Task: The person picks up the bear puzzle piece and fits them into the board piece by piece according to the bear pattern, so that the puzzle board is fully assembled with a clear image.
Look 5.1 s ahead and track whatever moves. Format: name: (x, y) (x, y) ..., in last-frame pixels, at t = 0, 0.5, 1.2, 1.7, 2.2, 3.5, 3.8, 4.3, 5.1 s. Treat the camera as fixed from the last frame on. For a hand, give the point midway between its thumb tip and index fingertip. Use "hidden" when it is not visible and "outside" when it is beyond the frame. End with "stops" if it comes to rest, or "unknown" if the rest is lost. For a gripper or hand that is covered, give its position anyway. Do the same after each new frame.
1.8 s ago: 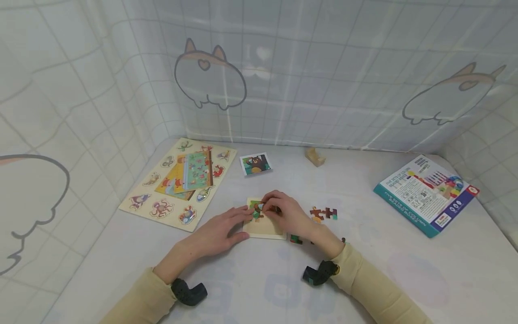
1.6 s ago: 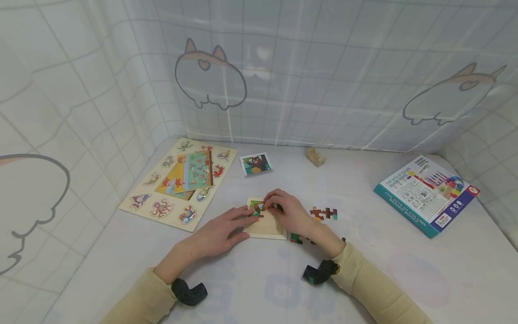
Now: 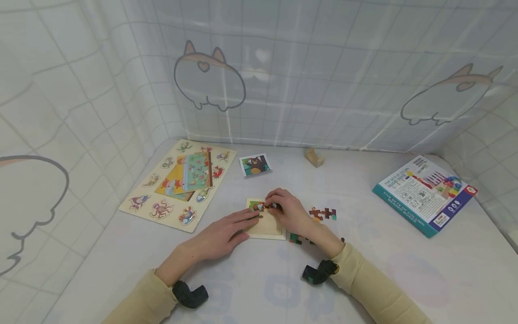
brown and orange jigsaw piece: (316, 214) (316, 214) (316, 214) (316, 215) (317, 214) (316, 213) (314, 213) (307, 205) (273, 209)
right hand: (260, 209) (272, 205) (309, 208) (312, 216) (312, 218) (312, 217) (312, 216) (303, 208) (271, 209)

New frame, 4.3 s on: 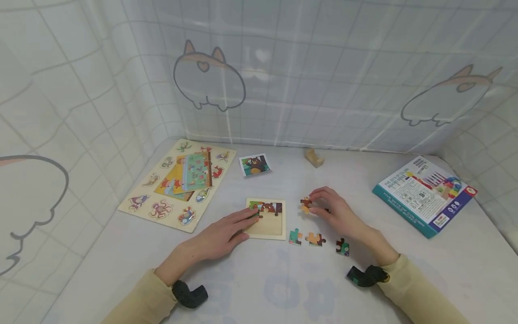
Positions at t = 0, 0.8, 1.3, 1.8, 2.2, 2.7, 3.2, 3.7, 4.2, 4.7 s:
brown and orange jigsaw piece: (307, 205) (272, 209) (268, 212) stops
right hand: (303, 208) (271, 209) (265, 214) (263, 217) (262, 218) (261, 219) (261, 220) (261, 221) (261, 220) (265, 214)

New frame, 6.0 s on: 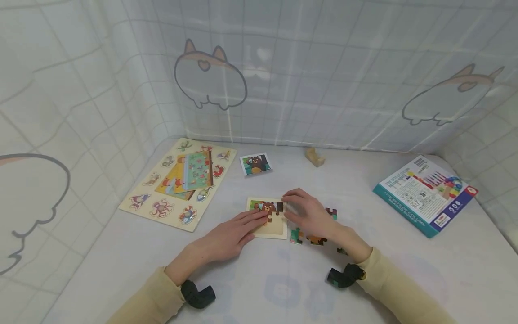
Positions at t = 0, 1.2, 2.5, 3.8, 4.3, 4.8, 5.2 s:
dark brown jigsaw piece with teal corner: (333, 212) (330, 212) (329, 212) (280, 208) (277, 212) stops
right hand: (276, 209) (327, 215) (328, 216) (278, 212) (273, 217) (273, 220) (274, 222)

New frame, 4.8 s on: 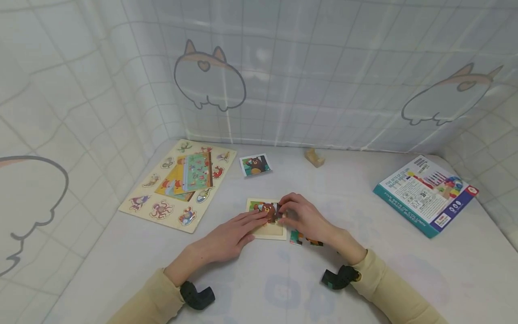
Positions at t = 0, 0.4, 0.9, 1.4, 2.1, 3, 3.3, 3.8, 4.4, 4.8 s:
right hand: (273, 221) (274, 222) (275, 222) (275, 222) (274, 222) (291, 232) (293, 241) (293, 239) stops

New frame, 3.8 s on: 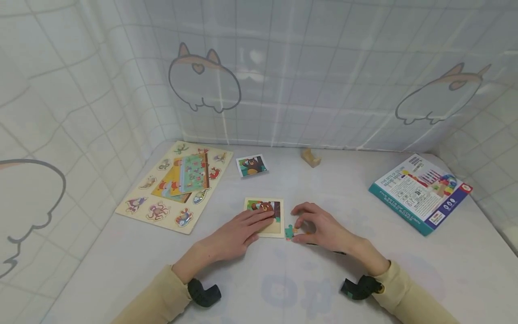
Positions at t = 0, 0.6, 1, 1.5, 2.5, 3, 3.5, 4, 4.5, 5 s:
teal corner jigsaw piece: (291, 232) (291, 230) (291, 228) (291, 226) (275, 221) (257, 219) (255, 221) (255, 222) (256, 222) (259, 220)
left hand: (259, 230) (259, 230) (258, 229) (243, 226) (243, 225) (243, 225) (244, 228) stops
right hand: (289, 238) (289, 238) (289, 235) (289, 233) (272, 227) (253, 226) (251, 227) (254, 225) (258, 219) (260, 216)

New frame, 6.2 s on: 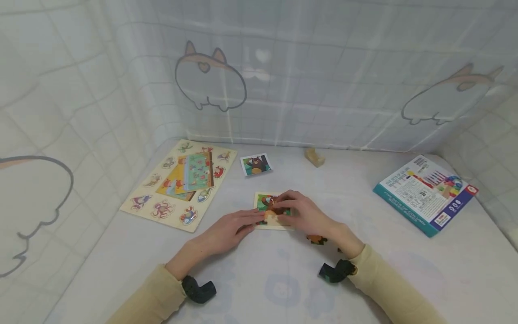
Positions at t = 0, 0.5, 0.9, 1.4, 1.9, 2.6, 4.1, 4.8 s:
mostly orange jigsaw piece: (316, 239) (316, 239) (316, 239) (316, 236) (315, 232) (315, 231) (274, 218) (275, 218)
right hand: (269, 214) (304, 220) (309, 228) (311, 239) (311, 236) (311, 236) (272, 223) (272, 224)

